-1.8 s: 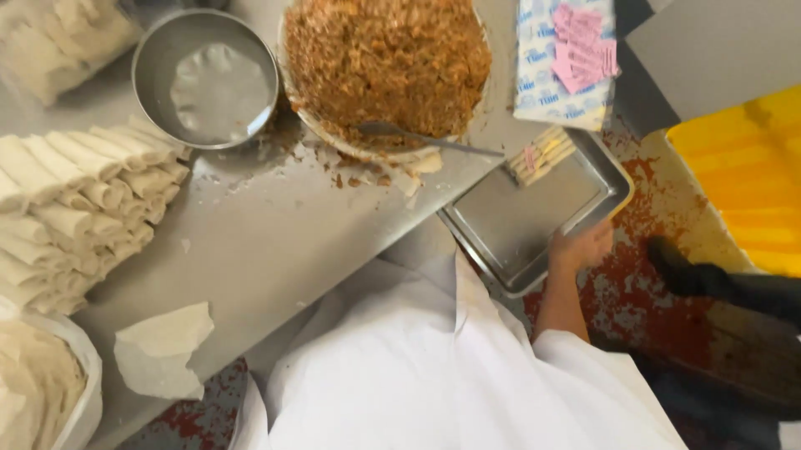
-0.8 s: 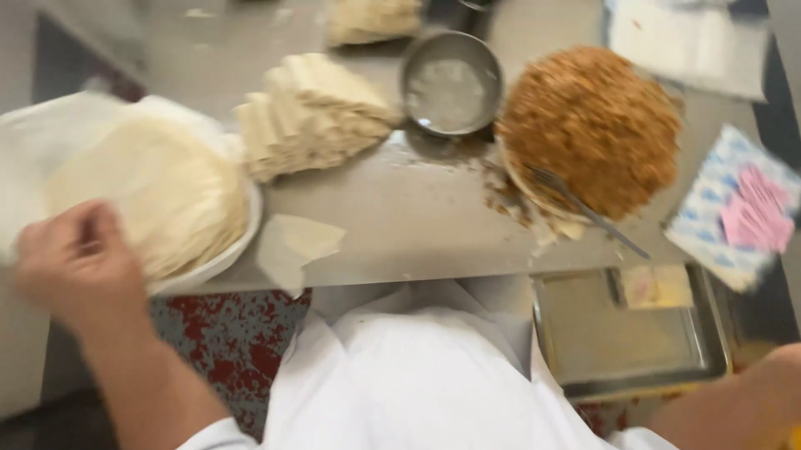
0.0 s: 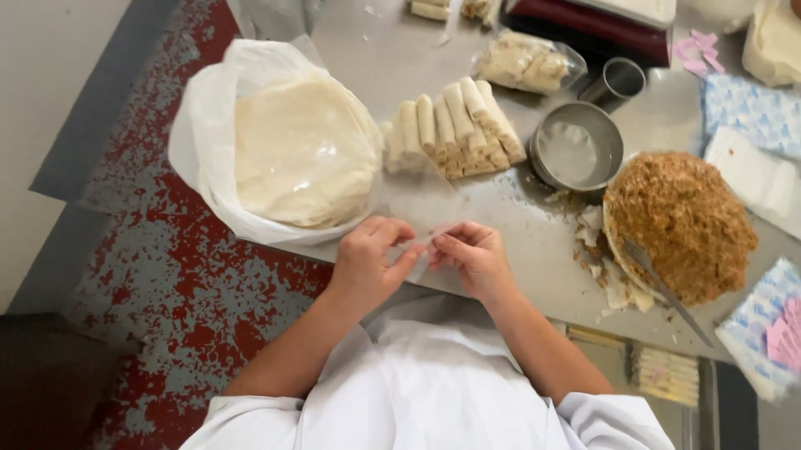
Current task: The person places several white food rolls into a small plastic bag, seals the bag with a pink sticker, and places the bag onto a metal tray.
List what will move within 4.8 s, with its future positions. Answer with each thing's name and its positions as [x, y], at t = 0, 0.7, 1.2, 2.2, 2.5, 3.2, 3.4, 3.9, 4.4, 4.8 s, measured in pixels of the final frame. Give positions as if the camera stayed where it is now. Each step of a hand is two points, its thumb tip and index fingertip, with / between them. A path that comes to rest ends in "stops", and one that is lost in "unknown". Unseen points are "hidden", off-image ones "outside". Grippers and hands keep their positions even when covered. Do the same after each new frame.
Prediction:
metal tray: [638, 381] [647, 402] [653, 408] [711, 357] stops
small clear plastic bag: [407, 206] [527, 258] [522, 239] [463, 211] [477, 211] [545, 243] [544, 243] [543, 211] [534, 214] [534, 214]
left hand: [420, 245]/[410, 238] [467, 266]/[462, 257] [464, 262]/[460, 259] [456, 249]/[450, 256] [458, 244]/[453, 251] [503, 270]/[494, 273] [528, 279]/[517, 280] [489, 237]/[469, 220] [450, 124]/[440, 123] [460, 107]/[447, 87]
right hand: [435, 239]/[436, 239] [605, 434]/outside outside [482, 264]/[491, 251] [485, 272]/[485, 263] [488, 261]/[493, 215] [497, 247]/[496, 206] [533, 233]/[515, 200] [526, 182]/[523, 172] [465, 84]/[469, 61]

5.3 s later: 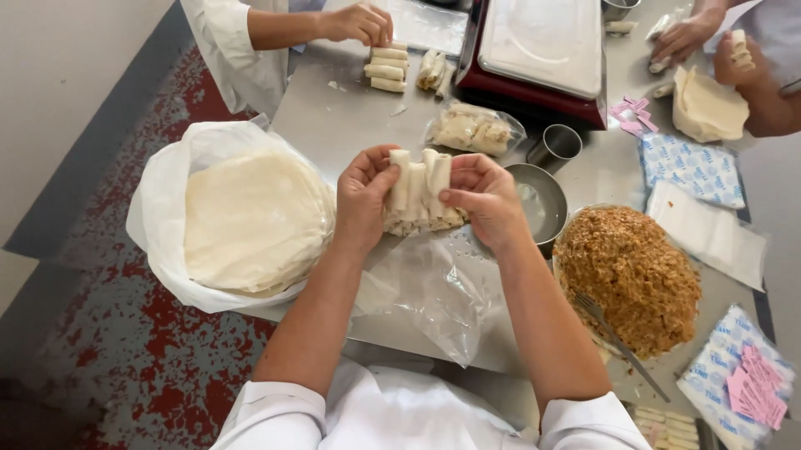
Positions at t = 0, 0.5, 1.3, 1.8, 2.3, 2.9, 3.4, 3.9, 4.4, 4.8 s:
bunch of white food rolls: [419, 181] [417, 256] [420, 279] [417, 275] [400, 264] [373, 257] [392, 269] [386, 263] [401, 255] [426, 267]
left hand: [398, 170]/[395, 152] [412, 240]/[403, 216] [417, 278]/[410, 257] [412, 272]/[407, 256] [423, 269]/[412, 251] [396, 256]/[391, 229] [410, 272]/[404, 253] [409, 262]/[404, 249] [433, 257]/[421, 248] [439, 274]/[430, 261]
right hand: [435, 197]/[448, 162] [421, 273]/[436, 242] [415, 291]/[432, 262] [423, 286]/[435, 260] [403, 295]/[417, 254] [431, 207]/[440, 188] [412, 260]/[413, 243] [441, 181]/[439, 166] [440, 170]/[443, 153] [449, 269]/[457, 245]

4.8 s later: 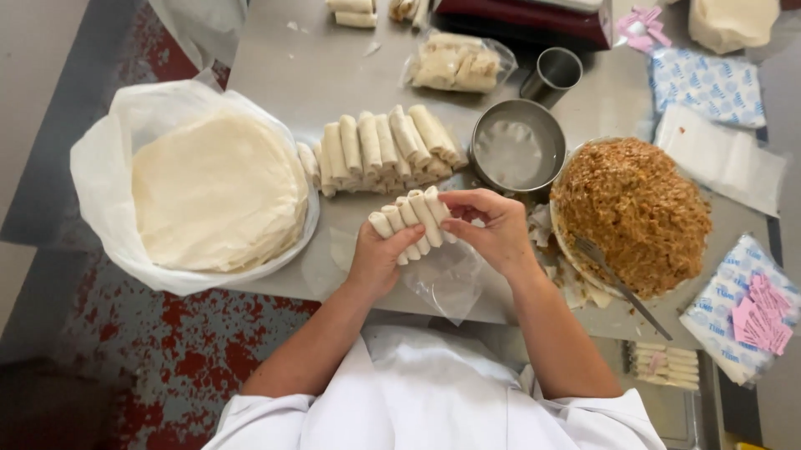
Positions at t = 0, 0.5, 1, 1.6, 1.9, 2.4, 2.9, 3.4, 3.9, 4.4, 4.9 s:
small clear plastic bag: [444, 269] [444, 269] [444, 269] [444, 269] [444, 269] [444, 269] [434, 249] [433, 254] [435, 252] [422, 255] [421, 307]
bunch of white food rolls: [411, 224] [397, 221] [378, 216] [431, 247] [439, 252] [493, 248] [519, 326] [499, 331] [487, 289] [475, 270] [476, 291]
left hand: [427, 229]/[416, 217] [418, 224]/[407, 212] [397, 221]/[383, 205] [454, 254]/[439, 234] [439, 245]/[438, 236] [495, 310]/[468, 271] [463, 315]/[441, 310] [447, 303]/[434, 316] [467, 316]/[451, 325] [479, 318]/[464, 319] [465, 285]/[460, 280]
right hand: [435, 225]/[443, 198] [425, 212]/[423, 194] [406, 122]/[410, 114] [476, 249]/[489, 222] [470, 257]/[475, 235] [489, 280]/[538, 232] [525, 355]/[535, 289] [507, 353]/[499, 289] [485, 315]/[510, 264] [473, 292]/[500, 253] [478, 305]/[466, 254]

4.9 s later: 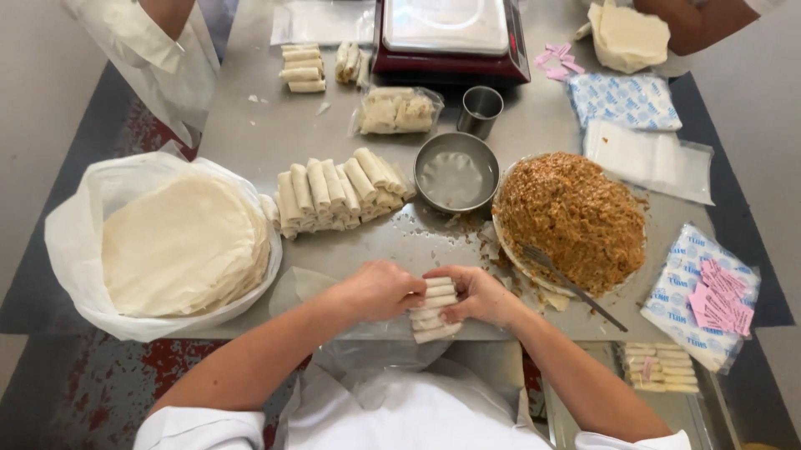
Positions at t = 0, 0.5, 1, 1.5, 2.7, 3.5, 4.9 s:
small clear plastic bag: [376, 328] [394, 307] [418, 188] [411, 237] [425, 299] [417, 293] [322, 250]
bunch of white food rolls: [434, 309] [432, 295] [416, 224] [412, 234] [389, 281] [391, 285] [303, 226]
left hand: [418, 302]/[415, 299] [432, 266]/[426, 267] [402, 256]/[395, 246] [437, 297]/[429, 295] [402, 306]/[395, 275] [370, 280]/[379, 269] [301, 150]/[293, 125]
right hand: [437, 322]/[421, 275] [425, 312]/[406, 279] [416, 263]/[455, 202] [410, 271]/[449, 217] [426, 311]/[425, 273] [451, 316]/[436, 301] [366, 176]/[363, 147]

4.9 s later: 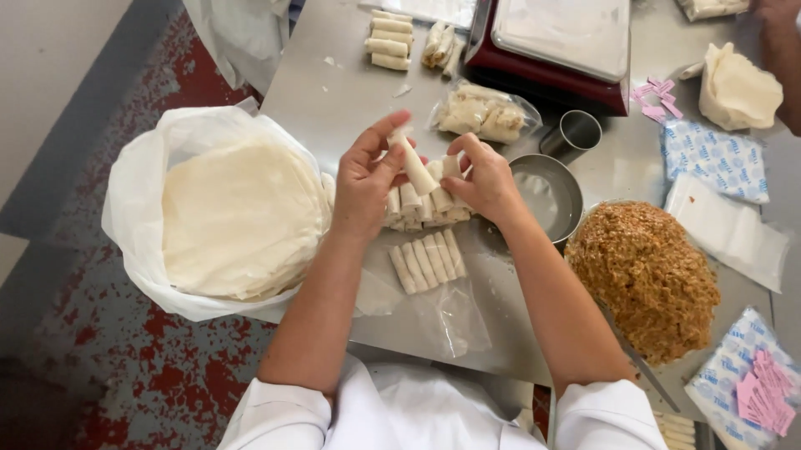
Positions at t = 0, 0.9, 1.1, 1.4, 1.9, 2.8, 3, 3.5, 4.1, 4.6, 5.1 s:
bunch of white food rolls: [418, 167] [417, 187] [406, 190] [378, 178] [418, 196] [421, 205] [395, 205] [393, 212] [410, 210] [390, 208] [414, 218]
left hand: [404, 152]/[401, 121] [415, 192]/[409, 167] [412, 187]/[404, 170] [384, 185]/[365, 154] [410, 199]/[404, 175] [423, 204]/[417, 188] [426, 212]/[415, 193] [418, 210]/[405, 181] [438, 220]/[426, 195] [411, 213]/[398, 197] [431, 219]/[420, 200]
right hand: [445, 184]/[450, 153] [415, 194]/[435, 168] [417, 182]/[424, 164] [408, 170]/[412, 157] [435, 205]/[446, 187] [414, 230]/[441, 184] [404, 247]/[418, 194] [459, 185]/[463, 171] [433, 213]/[441, 192] [441, 173]/[440, 162] [447, 218]/[453, 192]

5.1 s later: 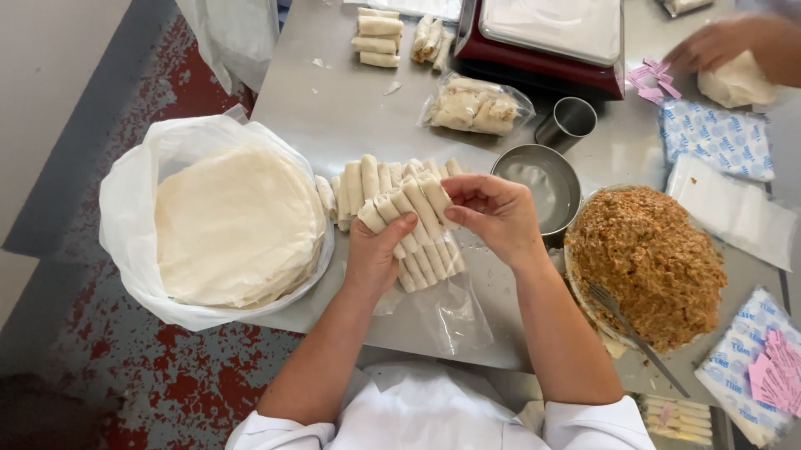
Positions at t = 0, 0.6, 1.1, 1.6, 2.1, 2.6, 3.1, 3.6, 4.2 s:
bunch of white food rolls: [429, 262] [429, 262] [429, 262] [429, 262] [429, 262] [429, 262] [444, 272] [439, 271] [434, 267]
bunch of white food rolls: [405, 214] [355, 206] [394, 214] [405, 218] [461, 257] [480, 391] [507, 351] [483, 326] [461, 314]
left hand: [423, 215]/[411, 196] [377, 213]/[357, 194] [408, 223]/[394, 201] [422, 229]/[404, 199] [446, 254]/[445, 235] [460, 359]/[430, 361] [465, 359]/[459, 363] [467, 362]/[459, 367] [456, 367]/[448, 374]
right hand: [439, 213]/[444, 185] [418, 164]/[416, 152] [436, 192]/[442, 178] [445, 232]/[460, 194] [457, 299]/[517, 238] [484, 431]/[499, 355] [500, 379]/[540, 336] [489, 360]/[517, 318] [470, 354]/[495, 303]

